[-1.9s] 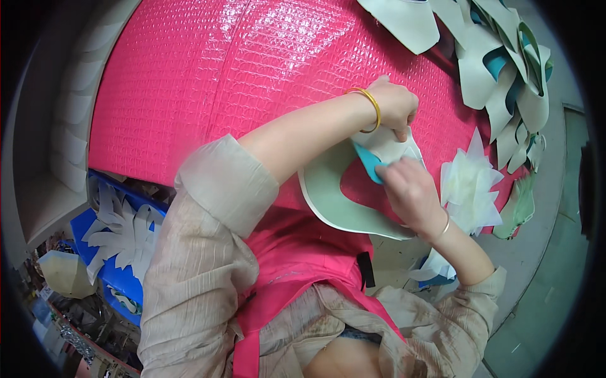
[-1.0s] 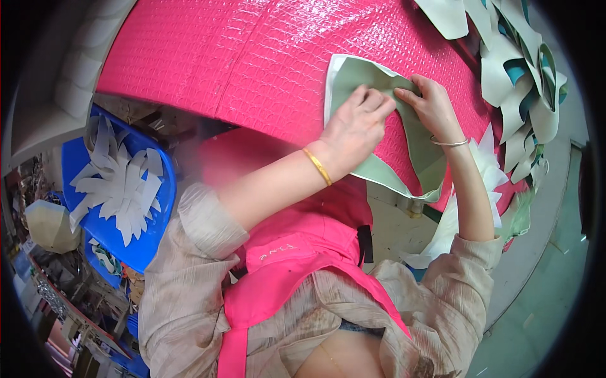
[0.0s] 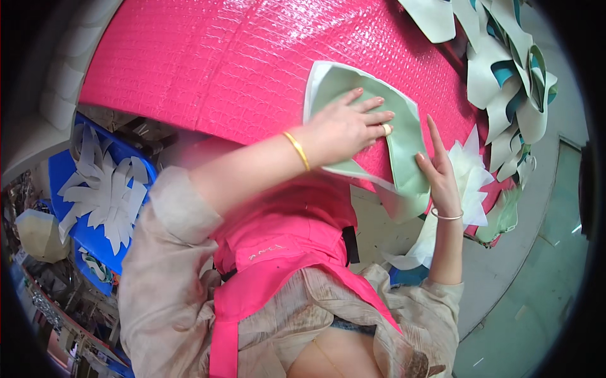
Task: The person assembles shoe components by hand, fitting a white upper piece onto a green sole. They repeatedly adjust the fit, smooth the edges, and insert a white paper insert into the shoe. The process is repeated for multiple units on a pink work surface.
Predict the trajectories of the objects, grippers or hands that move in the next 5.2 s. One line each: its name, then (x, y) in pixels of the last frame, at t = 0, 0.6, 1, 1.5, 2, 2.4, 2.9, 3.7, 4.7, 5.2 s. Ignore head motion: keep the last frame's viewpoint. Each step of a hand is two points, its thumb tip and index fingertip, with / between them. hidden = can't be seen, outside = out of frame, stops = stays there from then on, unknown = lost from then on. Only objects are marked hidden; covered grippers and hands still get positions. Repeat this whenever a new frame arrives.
green-lined shoe upper: (383, 132) (376, 142) (375, 137) (370, 125) (390, 153) (335, 135) (355, 72) (338, 55) (415, 117) (438, 160)
left hand: (372, 141)/(386, 130) (365, 139)/(384, 128) (365, 144)/(386, 129) (353, 123)/(373, 102) (397, 120)/(379, 101) (288, 163)/(306, 140) (344, 122)/(354, 103) (323, 7)/(326, 21) (409, 140)/(395, 143) (352, 230)/(369, 215)
right hand: (411, 160)/(421, 124) (399, 181)/(382, 144) (392, 190)/(396, 158) (382, 162)/(390, 124) (407, 94)/(401, 70) (376, 150)/(379, 118) (451, 113)/(453, 87) (317, 116)/(330, 128) (457, 112)/(436, 117) (495, 175)/(483, 167)

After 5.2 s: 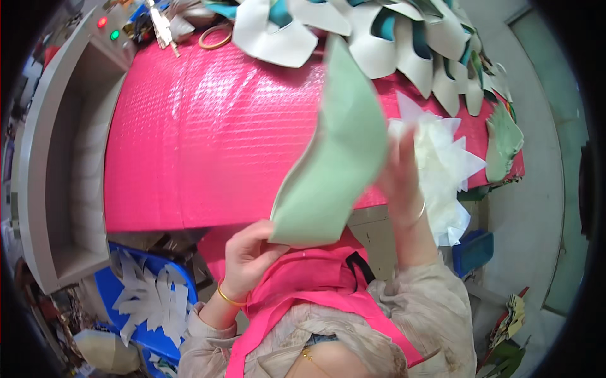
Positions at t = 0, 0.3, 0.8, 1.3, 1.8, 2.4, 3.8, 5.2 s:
green-lined shoe upper: (336, 156) (515, 81) (496, 140) (501, 140) stops
white shoe upper with teal lining: (273, 40) (273, 40) (273, 40) (250, 28) (214, 27) (148, 53) (281, 200) (284, 154)
white shoe upper with teal lining: (320, 15) (320, 15) (320, 15) (320, 15) outside outside (239, 20) (239, 20)
left hand: (290, 250)/(291, 232) (305, 184)/(305, 161) (308, 180)/(313, 164) (302, 31)/(277, 23) (210, 17)/(209, 4) (113, 60)/(112, 48) (170, 237)/(152, 172) (435, 184)/(454, 146)
right hand: (371, 127)/(357, 131) (495, 116)/(500, 111) (503, 121)/(506, 133) (353, 3)/outside outside (338, 9)/outside (290, 186)/(259, 173) (507, 209)/(508, 207)

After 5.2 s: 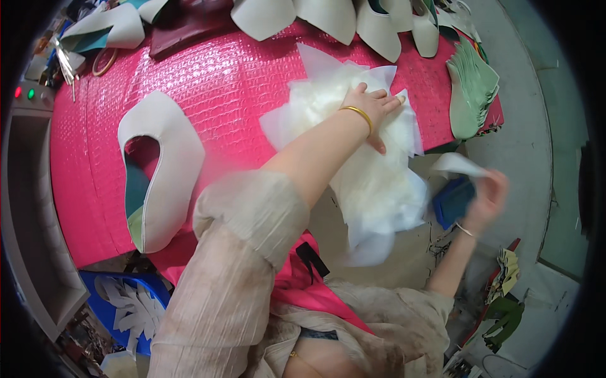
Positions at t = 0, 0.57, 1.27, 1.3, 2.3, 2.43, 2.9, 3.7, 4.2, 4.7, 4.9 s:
white shoe upper with teal lining: (169, 165) (169, 165) (182, 215) (183, 213) (203, 207) (199, 203) (177, 204) (117, 136) stops
thin white toe insert: (461, 166) (275, 125) (185, 181) (184, 179) (204, 169) (200, 166) (172, 176) (119, 119) stops
left hand: (380, 152)/(403, 100) (97, 109)/(100, 98) (139, 210)/(145, 205) (135, 207)/(143, 205) (158, 190)/(146, 164) (156, 189)/(146, 162) (133, 242)/(121, 218) (50, 178)/(51, 179) (52, 174)/(48, 172) (50, 169)/(50, 170) (34, 172)/(36, 173)
right hand: (484, 179)/(486, 176) (258, 118)/(250, 109) (160, 166)/(167, 176) (159, 165)/(166, 174) (174, 167)/(187, 163) (184, 181)/(192, 169) (180, 210)/(159, 183) (124, 113)/(115, 107) (130, 118)/(122, 117) (130, 130)/(122, 128) (114, 144)/(104, 141)

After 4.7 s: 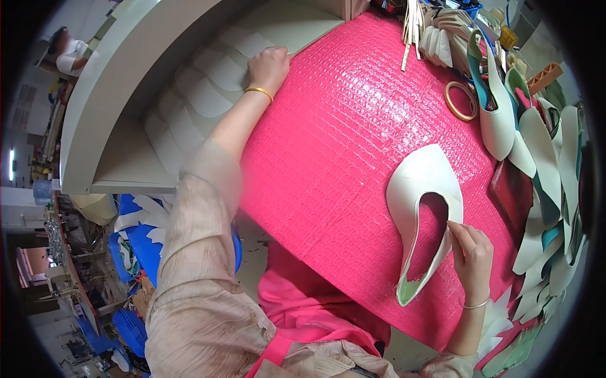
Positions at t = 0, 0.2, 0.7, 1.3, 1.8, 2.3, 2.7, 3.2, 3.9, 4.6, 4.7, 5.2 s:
white shoe upper with teal lining: (424, 192) (424, 192) (424, 192) (424, 192) (424, 192) (440, 201) (472, 223) (466, 243) (475, 255) (449, 282) (448, 282) (498, 242)
white heel stiffener strip: (246, 44) (248, 32) (364, 95) (533, 252) (515, 265) (504, 328) (495, 365) (488, 368) (497, 368) (511, 354) (514, 349) (539, 339)
left hand: (291, 52)/(286, 50) (283, 29)/(280, 32) outside (369, 24)/(371, 11) (414, 37)/(417, 25) (403, 305)/(396, 294) (465, 296)/(478, 292) (462, 310)/(485, 319) (534, 305)/(519, 306) (547, 310)/(535, 292) (553, 299)/(541, 283) (549, 304)/(554, 279)
right hand: (454, 236)/(454, 225) (450, 240)/(450, 225) (366, 149)/(368, 80) (526, 283)/(530, 253) (512, 297)/(516, 260) (500, 318)/(522, 296) (495, 332)/(529, 313) (491, 327)/(531, 306) (468, 334)/(524, 318) (485, 320)/(525, 302) (487, 317)/(526, 301) (485, 314)/(516, 294)

